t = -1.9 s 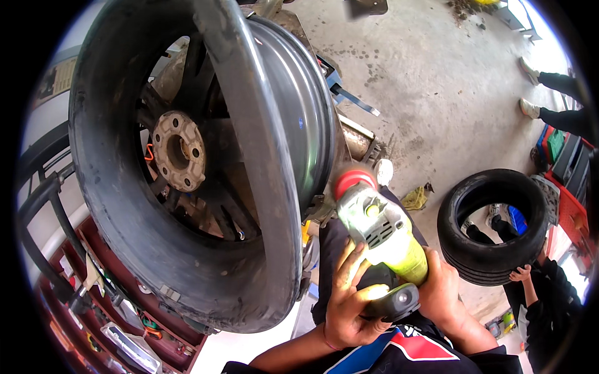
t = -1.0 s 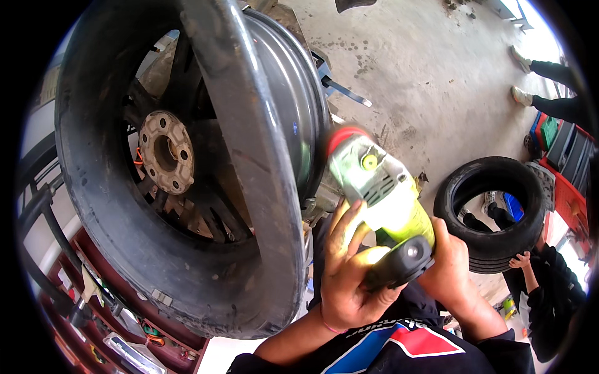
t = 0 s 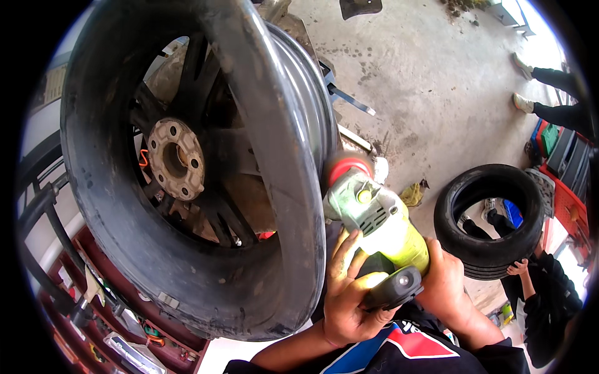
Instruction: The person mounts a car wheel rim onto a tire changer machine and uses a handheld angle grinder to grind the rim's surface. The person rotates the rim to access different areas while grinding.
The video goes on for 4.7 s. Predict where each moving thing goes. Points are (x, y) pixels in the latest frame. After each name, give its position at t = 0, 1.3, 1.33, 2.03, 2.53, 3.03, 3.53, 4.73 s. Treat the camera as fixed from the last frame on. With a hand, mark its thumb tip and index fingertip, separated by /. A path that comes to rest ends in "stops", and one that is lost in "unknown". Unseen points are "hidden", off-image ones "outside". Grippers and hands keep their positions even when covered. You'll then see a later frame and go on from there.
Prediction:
yellow-green angle grinder: (376, 226) (376, 231) (376, 230) (384, 232) (369, 243) (376, 221) (377, 217) (342, 270)
left hand: (402, 304)/(384, 270) (406, 311)/(381, 265) (406, 310)/(382, 265) (408, 311)/(392, 282) (393, 314)/(376, 289) (403, 303)/(385, 268) (402, 298)/(383, 261) (367, 333)/(346, 308)
right hand: (403, 278)/(421, 241) (399, 287)/(414, 250) (399, 287)/(414, 250) (400, 289)/(417, 252) (395, 292)/(411, 257) (399, 282)/(417, 245) (396, 280)/(416, 244) (375, 306)/(387, 274)

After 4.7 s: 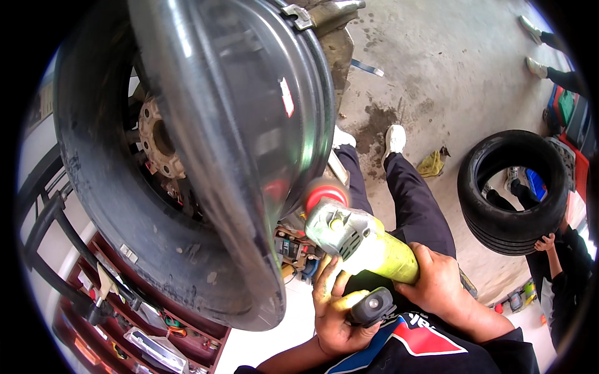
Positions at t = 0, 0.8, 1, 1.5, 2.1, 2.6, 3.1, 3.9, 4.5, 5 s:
yellow-green angle grinder: (358, 243) (364, 238) (369, 228) (392, 191) (410, 136) (390, 211) (396, 177) (389, 185) (397, 87) (400, 138)
left hand: (387, 319)/(362, 289) (398, 314)/(373, 282) (402, 309)/(376, 274) (422, 287)/(401, 247) (448, 250)/(418, 190) (416, 300)/(396, 264) (431, 277)/(407, 234) (424, 281)/(401, 242) (457, 185)/(421, 116) (450, 240)/(428, 188)
right hand: (398, 285)/(410, 247) (406, 278)/(417, 240) (409, 274)/(421, 235) (424, 257)/(442, 217) (440, 219)/(461, 179) (416, 272)/(434, 230) (418, 253)/(437, 209) (418, 259)/(437, 216) (441, 181)/(468, 150) (434, 228)/(459, 188)

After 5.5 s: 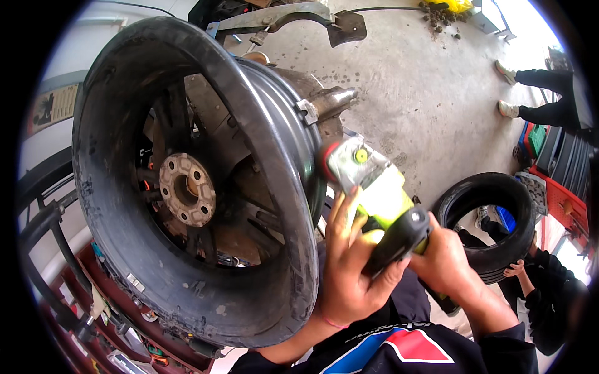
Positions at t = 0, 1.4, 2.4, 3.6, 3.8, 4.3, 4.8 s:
yellow-green angle grinder: (378, 192) (439, 255) (406, 249) (369, 246) (372, 238) (382, 245) (375, 236)
left hand: (404, 257)/(386, 228) (457, 319)/(449, 304) (413, 307)/(401, 287) (384, 308)/(371, 280) (388, 302)/(375, 273) (395, 311)/(384, 279) (388, 308)/(376, 274)
right hand: (400, 254)/(420, 228) (437, 293)/(450, 273) (412, 288)/(425, 265) (395, 292)/(409, 253) (395, 287)/(411, 246) (399, 294)/(414, 254) (394, 288)/(409, 248)

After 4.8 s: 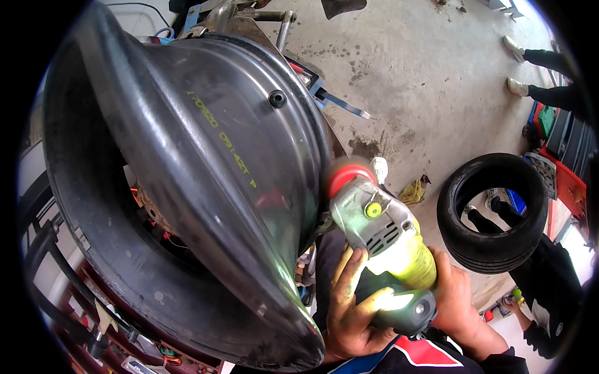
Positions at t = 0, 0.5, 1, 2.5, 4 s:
yellow-green angle grinder: (386, 236) (390, 205) (406, 225) (377, 270) (369, 271)
left hand: (400, 328)/(387, 287) (413, 302)/(393, 262) (435, 306)/(416, 281) (398, 341)/(384, 313) (386, 340)/(372, 314)
right hand: (407, 294)/(425, 248) (405, 272)/(429, 227) (419, 279)/(437, 239) (403, 312)/(418, 270) (396, 310)/(408, 272)

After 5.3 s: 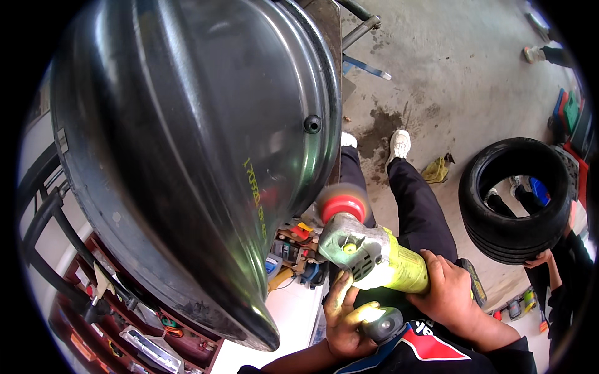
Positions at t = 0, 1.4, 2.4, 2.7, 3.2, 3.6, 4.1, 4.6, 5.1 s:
yellow-green angle grinder: (369, 257) (364, 255) (366, 252) (388, 241) (378, 242) (388, 222) (406, 185) (416, 180) (398, 207)
left hand: (388, 320)/(373, 303) (383, 312)/(370, 299) (391, 311)/(376, 297) (411, 321)/(396, 288) (392, 293)/(382, 291) (412, 318)/(397, 273) (435, 297)/(414, 241) (440, 299)/(428, 240) (424, 307)/(407, 264)
right hand: (411, 295)/(423, 251) (402, 295)/(412, 253) (405, 292)/(414, 249) (417, 285)/(430, 239) (413, 289)/(428, 243) (421, 283)/(439, 232) (433, 264)/(458, 209) (442, 263)/(466, 204) (422, 276)/(443, 226)

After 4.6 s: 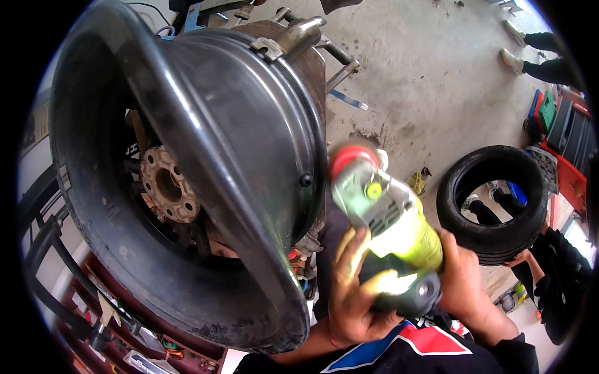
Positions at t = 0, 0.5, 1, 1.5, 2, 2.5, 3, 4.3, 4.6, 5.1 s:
yellow-green angle grinder: (388, 218) (375, 238) (379, 195) (381, 137) (386, 103) (398, 195) (388, 165) (437, 212) (460, 230) (439, 233)
left hand: (407, 309)/(396, 268) (399, 314)/(383, 284) (415, 284)/(391, 248) (428, 220)/(399, 172) (437, 182)/(412, 147) (432, 284)/(408, 247) (432, 260)/(404, 220) (456, 284)/(448, 262) (475, 316)/(465, 299) (461, 308)/(455, 288)
right hand: (415, 278)/(432, 230) (400, 289)/(414, 248) (403, 264)/(422, 222) (413, 216)/(433, 178) (418, 188)/(436, 151) (413, 264)/(427, 223) (409, 245)/(424, 206) (442, 271)/(454, 247) (450, 282)/(463, 255) (441, 279)/(453, 252)

